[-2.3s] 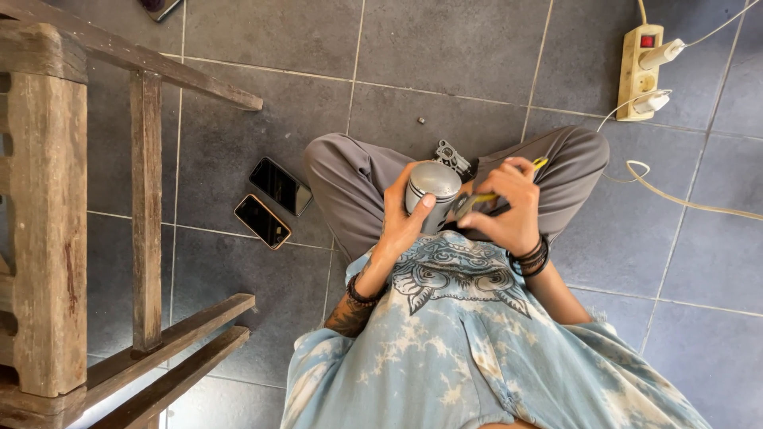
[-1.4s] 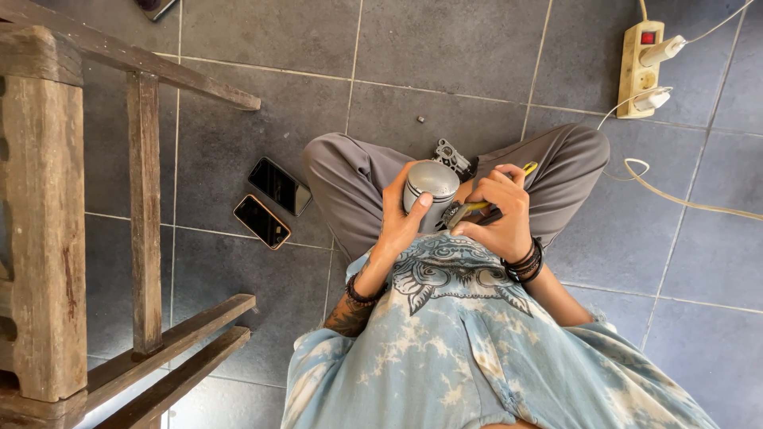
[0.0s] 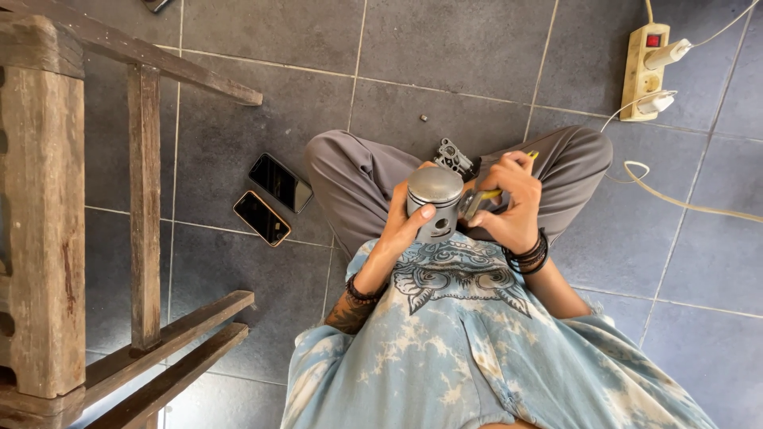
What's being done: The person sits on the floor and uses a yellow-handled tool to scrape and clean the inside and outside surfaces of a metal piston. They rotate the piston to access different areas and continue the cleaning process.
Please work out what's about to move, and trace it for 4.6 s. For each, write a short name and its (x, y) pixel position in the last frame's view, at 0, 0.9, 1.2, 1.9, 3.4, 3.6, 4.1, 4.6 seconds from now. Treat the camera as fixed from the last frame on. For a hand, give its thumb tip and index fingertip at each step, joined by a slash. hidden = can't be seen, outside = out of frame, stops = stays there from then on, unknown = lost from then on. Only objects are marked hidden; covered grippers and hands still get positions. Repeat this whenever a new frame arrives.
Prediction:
silver metal piston: (434, 204) (437, 201) (429, 196) (450, 203) (446, 204) (439, 201) stops
yellow-handled wire brush: (497, 187) (505, 183) (488, 197) (516, 191) (509, 185) (495, 198) (493, 199) (499, 191)
left hand: (450, 202)/(447, 167) (447, 211)/(448, 161) (432, 196)/(442, 159) (458, 211)/(465, 166) (450, 207)/(462, 165) (445, 204)/(456, 163) stops
right hand: (467, 229)/(481, 203) (474, 224)/(486, 199) (461, 239)/(473, 214) (483, 242)/(496, 209) (484, 229)/(493, 201) (470, 244)/(480, 214) (470, 244)/(479, 215) (477, 234)/(487, 206)

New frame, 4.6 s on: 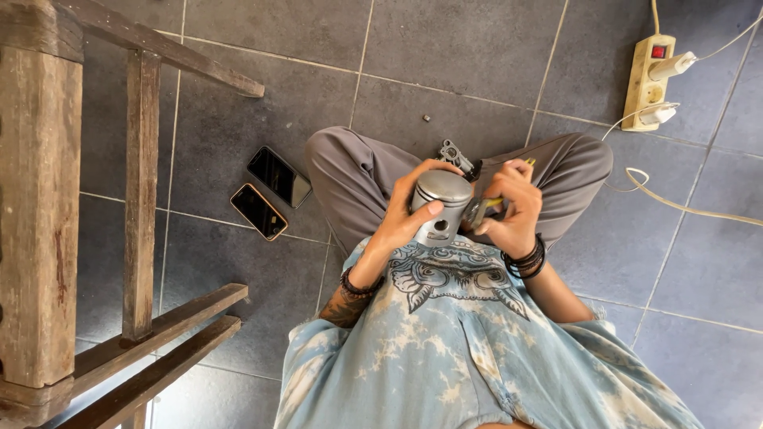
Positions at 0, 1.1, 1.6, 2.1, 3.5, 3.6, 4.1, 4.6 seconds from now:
silver metal piston: (440, 207) (455, 233) (462, 278) (448, 282) (447, 279) (448, 281) (477, 181) (450, 93)
yellow-handled wire brush: (500, 195) (511, 220) (509, 265) (491, 284) (487, 264) (485, 260) (503, 211) (489, 153)
left hand: (440, 204)/(459, 169) (455, 225)/(474, 197) (464, 266)/(478, 242) (447, 269)/(461, 250) (441, 270)/(455, 245) (450, 275)/(455, 242) (494, 168)/(493, 157) (413, 63)/(446, 93)
right hand: (476, 238)/(486, 210) (492, 256)/(500, 228) (496, 296)/(500, 269) (483, 316)/(487, 287) (492, 291)/(484, 267) (499, 284)/(484, 263) (509, 214)/(484, 207) (499, 150)/(480, 160)

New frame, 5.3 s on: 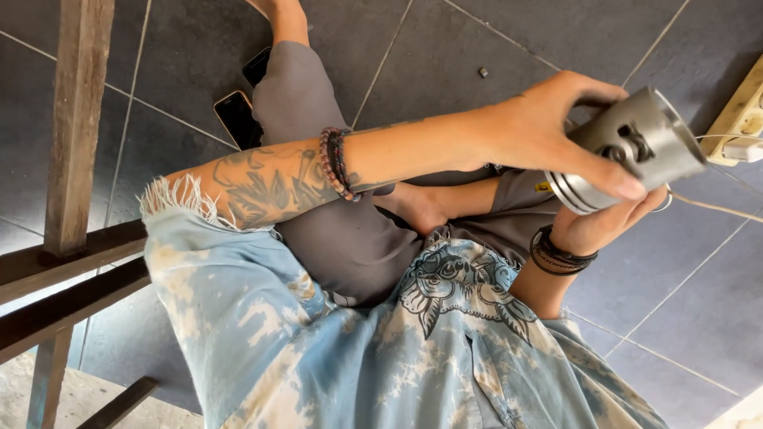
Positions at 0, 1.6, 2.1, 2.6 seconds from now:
silver metal piston: (625, 150) (573, 137) (582, 144) (547, 132)
yellow-handled wire brush: (551, 186) (547, 179) (554, 187) (531, 172)
right hand: (644, 184)/(658, 166) (592, 162)/(581, 150) (596, 172)/(588, 158) (559, 155)/(566, 168)

